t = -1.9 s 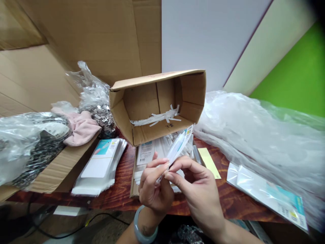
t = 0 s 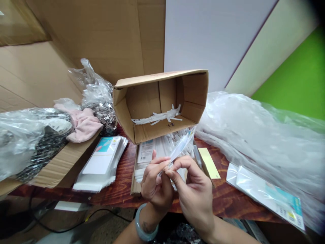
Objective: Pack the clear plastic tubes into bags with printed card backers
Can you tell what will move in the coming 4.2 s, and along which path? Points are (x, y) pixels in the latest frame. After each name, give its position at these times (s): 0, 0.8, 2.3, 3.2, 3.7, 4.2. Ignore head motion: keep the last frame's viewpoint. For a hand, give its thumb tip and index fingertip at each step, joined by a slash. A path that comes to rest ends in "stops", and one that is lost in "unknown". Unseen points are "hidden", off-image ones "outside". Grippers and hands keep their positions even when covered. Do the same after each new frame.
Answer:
clear bag with printed card backer: (179, 149) (180, 150) (174, 158) (175, 148) (169, 153) (175, 149)
left hand: (165, 169)/(169, 165) (167, 174)/(170, 168) (162, 159)/(167, 160) (167, 153)/(166, 147) (165, 156)/(163, 148) (164, 159)/(161, 147)
right hand: (168, 169)/(171, 174) (169, 170)/(173, 173) (173, 155)/(169, 151) (172, 147)/(171, 149) (169, 172)/(170, 161) (209, 177)/(200, 173)

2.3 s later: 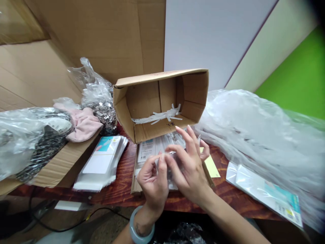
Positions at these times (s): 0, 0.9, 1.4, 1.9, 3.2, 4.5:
clear bag with printed card backer: (175, 157) (176, 147) (169, 153) (176, 148) (173, 179) (286, 199)
left hand: (162, 159)/(167, 159) (168, 152)/(167, 147) (165, 155)/(163, 148) (165, 159)/(162, 147) (168, 172)/(170, 167) unknown
right hand: (174, 154)/(170, 150) (173, 147)/(172, 149) (170, 171)/(171, 160) (210, 176)/(201, 172) (188, 172)/(181, 174) (301, 184)/(296, 191)

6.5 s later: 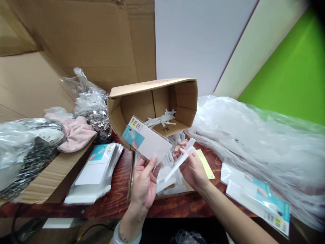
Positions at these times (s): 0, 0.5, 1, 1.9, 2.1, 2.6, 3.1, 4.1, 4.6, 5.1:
clear bag with printed card backer: (146, 140) (155, 151) (149, 157) (153, 149) (152, 148) (156, 151) (149, 152) (136, 151) (134, 151) (132, 151)
bunch of clear plastic tubes: (179, 160) (189, 154) (189, 157) (165, 175) (166, 170) (166, 168) (168, 185) (156, 184) (153, 182) (150, 179)
left hand: (155, 156)/(149, 147) (171, 159)/(165, 151) (174, 161)/(165, 149) (162, 157)/(161, 151) (166, 158)/(161, 148) (167, 161)/(165, 154) (160, 166)/(156, 154) (146, 169)/(147, 153) unknown
right hand: (183, 148)/(177, 144) (193, 145)/(187, 136) (190, 149)/(183, 151) (171, 196)/(162, 162) (175, 177)/(166, 154) (165, 165)/(161, 157) (212, 171)/(211, 171) (216, 175)/(215, 175) stops

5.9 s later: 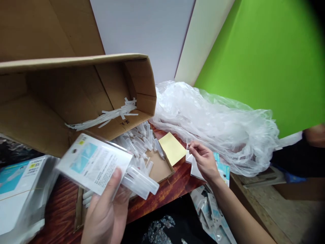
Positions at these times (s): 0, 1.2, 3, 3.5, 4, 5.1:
clear bag with printed card backer: (95, 163) (110, 163) hidden hidden (121, 167) (121, 185)
bunch of clear plastic tubes: (139, 182) (138, 167) hidden hidden hidden hidden
left hand: (120, 168)/(116, 154) (124, 160)/(124, 151) unknown
right hand: (188, 147)/(189, 150) (152, 163)/(154, 164) unknown

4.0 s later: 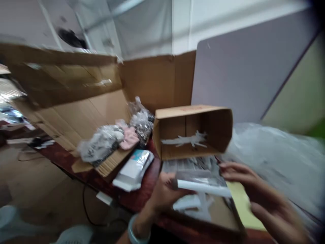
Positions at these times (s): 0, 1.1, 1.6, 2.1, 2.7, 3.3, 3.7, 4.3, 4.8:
clear bag with printed card backer: (198, 182) (195, 196) (234, 197) (212, 191) (199, 172) (198, 171) (199, 183) (206, 165) (203, 164)
left hand: (198, 196)/(195, 191) (200, 193)/(198, 194) (107, 161)/(97, 158) (196, 191)/(199, 185) (181, 179)/(181, 184) (185, 175)/(188, 172) (191, 181)/(194, 174) (189, 180)/(193, 172) (189, 185)/(192, 174)
right hand: (232, 212)/(220, 184) (209, 179)/(202, 168) (245, 197)/(241, 202) unknown

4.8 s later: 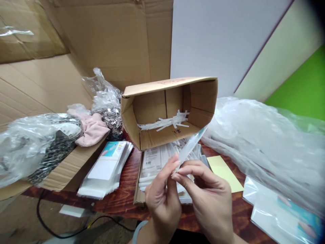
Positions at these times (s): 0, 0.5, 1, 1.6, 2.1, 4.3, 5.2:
clear bag with printed card backer: (190, 148) (185, 145) (183, 145) (177, 139) (161, 150) (147, 149) (160, 163)
left hand: (173, 175)/(177, 163) (173, 180)/(177, 165) (171, 179)/(173, 164) (165, 167)/(166, 155) (146, 156)/(149, 148) (140, 157)/(136, 148) (131, 182)/(136, 148)
right hand: (174, 174)/(177, 176) (175, 178)/(179, 178) (173, 173)/(177, 178) (170, 160)/(169, 166) (181, 148)/(185, 137) (176, 118)/(178, 111) (178, 169)/(170, 168)

